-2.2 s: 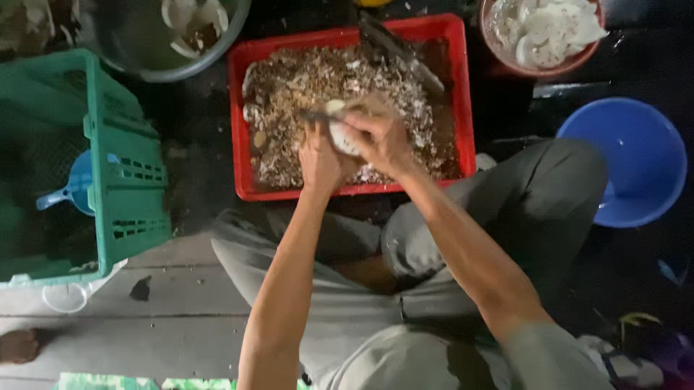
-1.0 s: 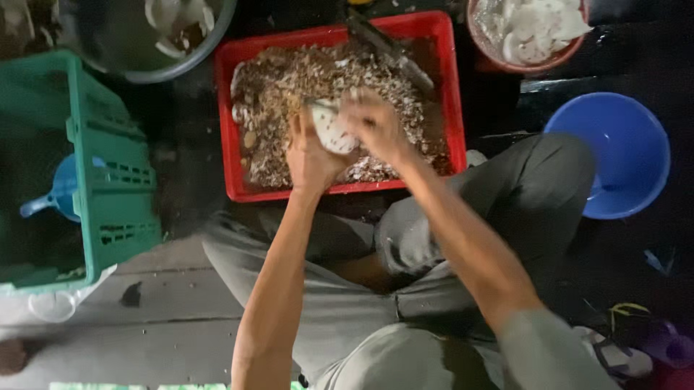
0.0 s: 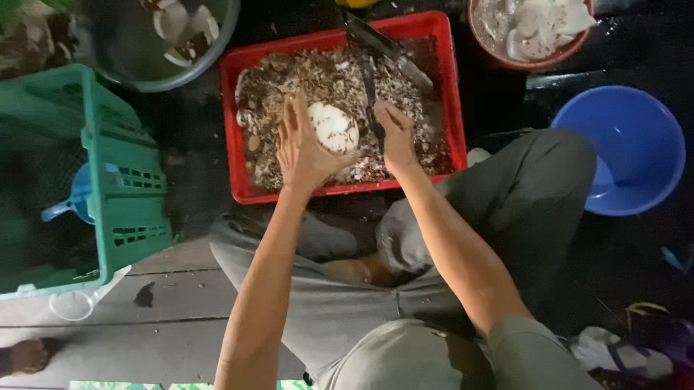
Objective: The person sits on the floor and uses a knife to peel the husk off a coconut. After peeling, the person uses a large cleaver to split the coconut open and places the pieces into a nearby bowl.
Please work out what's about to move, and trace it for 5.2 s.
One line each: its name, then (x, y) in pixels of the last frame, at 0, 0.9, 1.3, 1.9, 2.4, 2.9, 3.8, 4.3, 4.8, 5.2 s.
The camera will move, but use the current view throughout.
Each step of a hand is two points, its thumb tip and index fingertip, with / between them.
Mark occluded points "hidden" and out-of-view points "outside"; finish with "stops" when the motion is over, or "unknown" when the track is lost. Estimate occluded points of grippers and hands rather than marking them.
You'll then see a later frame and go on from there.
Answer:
white peeled coconut: (334, 128) (343, 128) (336, 130) (339, 128) (334, 123) (336, 104) (329, 131) (330, 120) (320, 124) (329, 127)
small dark peeling knife: (372, 103) (342, 96) (325, 110) (364, 95) (352, 104) (341, 77) (322, 105) (373, 103) (307, 119) (350, 102)
left hand: (357, 152)/(294, 88) (354, 160)/(312, 101) (358, 153)/(317, 104) (355, 166)/(319, 91) (357, 142)/(315, 97) (359, 136)/(334, 115) (350, 152)/(328, 125) (351, 151)/(302, 90) (352, 144)/(338, 122) (351, 145)/(300, 99)
right hand: (380, 106)/(377, 96) (344, 113)/(339, 105) (349, 113)/(345, 104) (374, 111)/(368, 105) (343, 109)/(340, 98) (347, 104)/(343, 95) (335, 104)/(328, 98) (368, 100)/(361, 97) (333, 121)/(329, 116) (336, 112)/(332, 114)

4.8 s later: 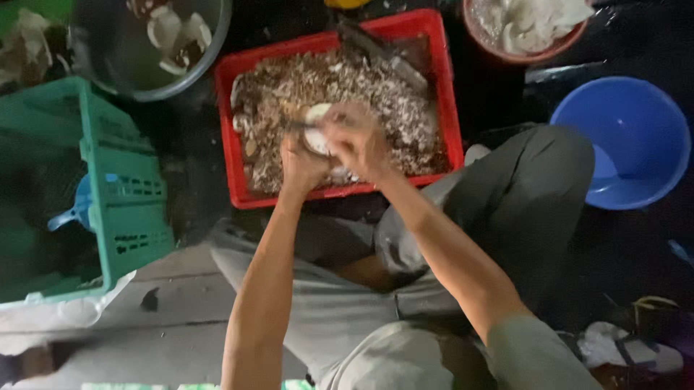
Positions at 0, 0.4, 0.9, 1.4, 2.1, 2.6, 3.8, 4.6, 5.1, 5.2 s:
white peeled coconut: (320, 130) (328, 133) (328, 142) (328, 134) (331, 130) (324, 138) (334, 133) (328, 140) (336, 132) (341, 130)
small dark peeling knife: (306, 126) (348, 107) (311, 107) (344, 111) (339, 108) (336, 106) (350, 110) (341, 113) (361, 93) (358, 95)
left hand: (352, 149)/(338, 128) (351, 150)/(300, 107) (355, 162)/(327, 116) (354, 152)/(312, 108) (347, 163)/(301, 103) (346, 153)/(305, 94) (353, 154)/(326, 122) (354, 162)/(343, 121) (360, 164)/(309, 97) (358, 158)/(311, 107)
right hand: (332, 127)/(328, 122) (335, 118)/(332, 120) (332, 110)/(329, 105) (334, 122)/(333, 123) (352, 117)/(350, 104) (353, 113)/(348, 103) (348, 123)/(345, 114) (349, 116)/(345, 119) (371, 109)/(369, 102) (354, 118)/(353, 108)

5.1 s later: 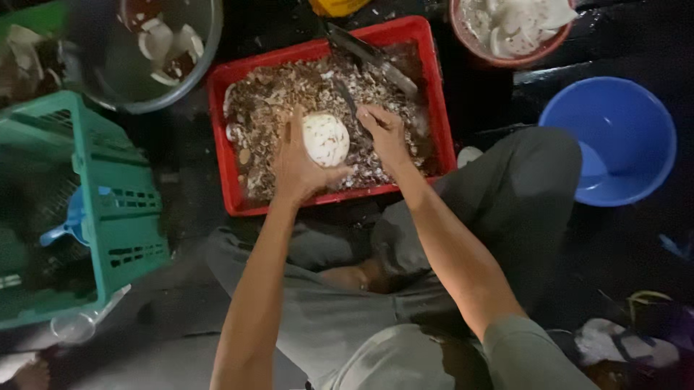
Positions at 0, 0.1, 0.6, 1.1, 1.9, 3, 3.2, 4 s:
white peeled coconut: (325, 140) (331, 138) (316, 134) (320, 140) (315, 156) (326, 139) (323, 129) (322, 141)
small dark peeling knife: (349, 101) (346, 103) (330, 116) (336, 122) (343, 131) (337, 112) (339, 101) (358, 101)
left hand: (351, 171)/(297, 106) (349, 164)/(300, 116) (342, 153)/(288, 125) (338, 170)/(287, 115) (337, 173)/(298, 109) (350, 153)/(300, 110) (345, 153)/(291, 108) (337, 167)/(305, 106)
right hand: (360, 116)/(357, 109) (343, 126)/(341, 116) (327, 135)/(323, 130) (345, 125)/(339, 115) (348, 113)/(344, 107) (339, 115)/(335, 107) (343, 125)/(339, 115) (366, 115)/(364, 108)

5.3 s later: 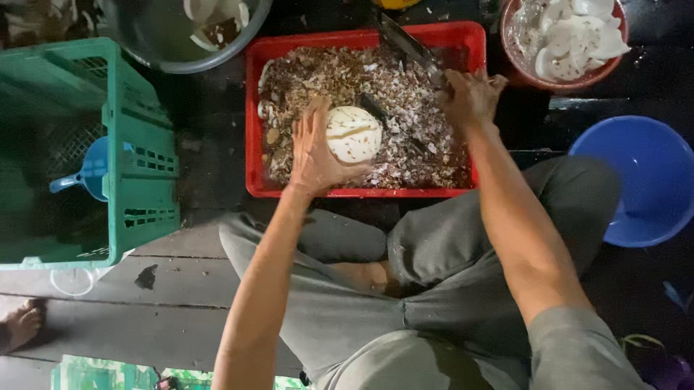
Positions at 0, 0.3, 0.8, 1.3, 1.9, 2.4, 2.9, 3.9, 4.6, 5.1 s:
large metal cleaver: (415, 50) (418, 53) (385, 79) (384, 139) (375, 147) (371, 144) (391, 169) (388, 166) (361, 135) (361, 137)
left hand: (369, 170)/(326, 97) (365, 159)/(328, 99) (371, 160)/(330, 102) (371, 164)/(345, 106) (367, 173)/(327, 100) (339, 63)/(303, 14) (436, 94)/(416, 30) (430, 105)/(423, 38) (347, 127)/(326, 113) (346, 124)/(326, 110)
right hand: (443, 94)/(450, 70) (450, 90)/(450, 67) (411, 124)/(407, 119) (408, 180)/(410, 148) (398, 188)/(401, 160) (397, 185)/(401, 156) (392, 185)/(396, 157) (390, 186)/(393, 160) (392, 189)/(398, 165) (396, 191)/(401, 168)

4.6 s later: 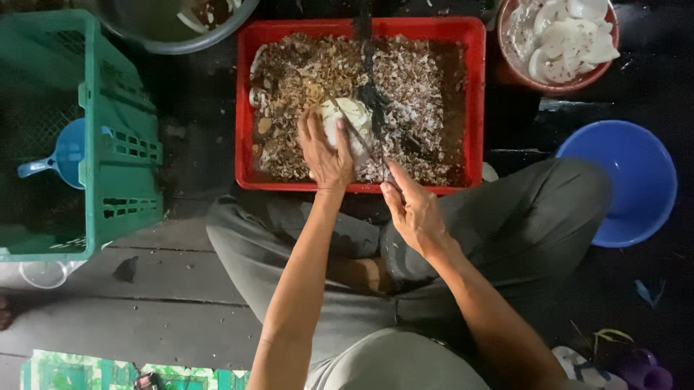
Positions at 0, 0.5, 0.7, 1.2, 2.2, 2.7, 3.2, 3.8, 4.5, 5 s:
white peeled coconut: (347, 126) (349, 122) (350, 125) (347, 118) (351, 116) (346, 116) (348, 117) (313, 112) (346, 110) (376, 89)
large metal cleaver: (358, 135) (359, 138) (369, 144) (358, 131) (356, 128) (351, 122) (356, 136) (403, 66) (387, 85) (387, 85)
left hand: (337, 121)/(315, 105) (336, 117)/(314, 102) (332, 116)/(313, 98) (340, 117)/(317, 101) (335, 113)/(320, 97) (359, 114)/(313, 95) (346, 119)/(313, 94) (308, 101)/(290, 88) (356, 120)/(328, 83) (306, 105)/(296, 81)
right hand: (383, 187)/(389, 162) (386, 189)/(392, 165) (392, 198)/(399, 174) (386, 185)/(390, 164) (375, 177)/(382, 156) (372, 174)/(381, 152) (386, 173)/(376, 162) (439, 99)/(442, 87) (360, 133)/(365, 85) (402, 104)/(392, 71)

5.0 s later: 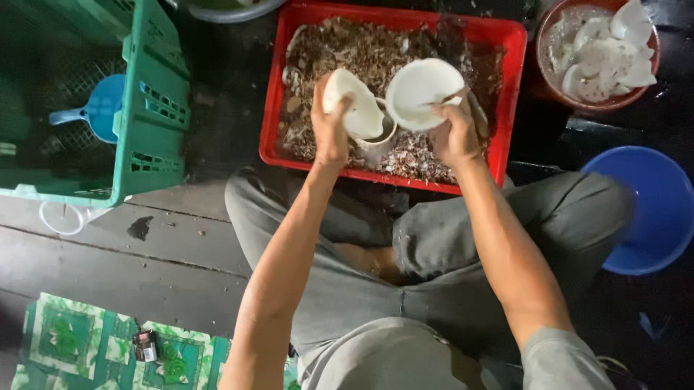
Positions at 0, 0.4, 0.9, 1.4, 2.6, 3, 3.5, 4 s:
white peeled coconut: (425, 94) (435, 94) (396, 99) (416, 144) (403, 159) (428, 134) (578, 46) (587, 29)
smaller white coconut half: (354, 104) (368, 137) (368, 137) (368, 137) (329, 151) hidden hidden hidden
left hand: (350, 101)/(342, 78) (365, 122)/(330, 79) (372, 99)/(375, 83) (377, 99)/(368, 94) (332, 134)/(331, 109) (419, 119)/(404, 100) (323, 71)/(290, 48) (246, 33)/(228, 14)
right hand: (442, 113)/(436, 81) (443, 105)/(454, 61) (408, 93)/(402, 79) (428, 128)/(418, 126) (403, 151)/(400, 129) (444, 123)/(421, 117) (600, 35)/(569, 28) (610, 34)/(613, 26)

